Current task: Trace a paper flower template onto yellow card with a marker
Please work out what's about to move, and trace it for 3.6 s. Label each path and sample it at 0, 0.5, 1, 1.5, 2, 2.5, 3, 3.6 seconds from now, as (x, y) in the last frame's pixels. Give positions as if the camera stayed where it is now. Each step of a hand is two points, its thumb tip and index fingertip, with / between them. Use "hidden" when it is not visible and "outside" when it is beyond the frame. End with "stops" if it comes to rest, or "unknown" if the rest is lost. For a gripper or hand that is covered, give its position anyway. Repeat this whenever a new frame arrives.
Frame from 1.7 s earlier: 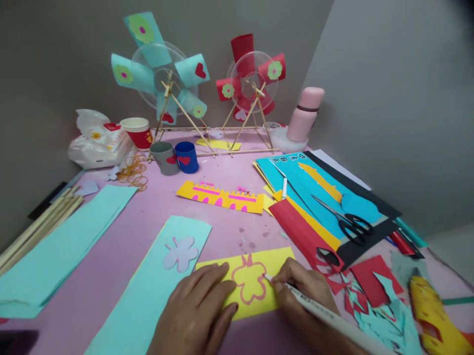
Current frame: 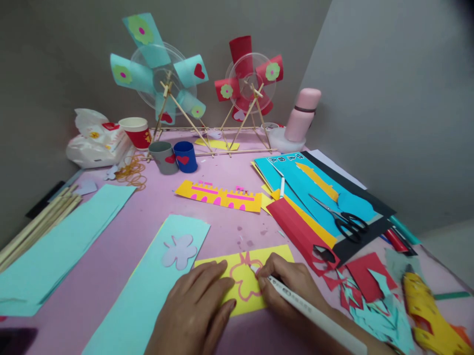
white marker pen: (311, 313) (311, 313) (312, 314) (315, 312) (321, 315) (320, 317) (321, 316) (316, 314)
right hand: (265, 277)/(263, 285) (265, 277)/(263, 286) (268, 276)/(264, 285) (271, 276)/(270, 286) (273, 277)/(275, 290) (274, 284)/(275, 296) (273, 281)/(274, 293) (271, 279)/(271, 288)

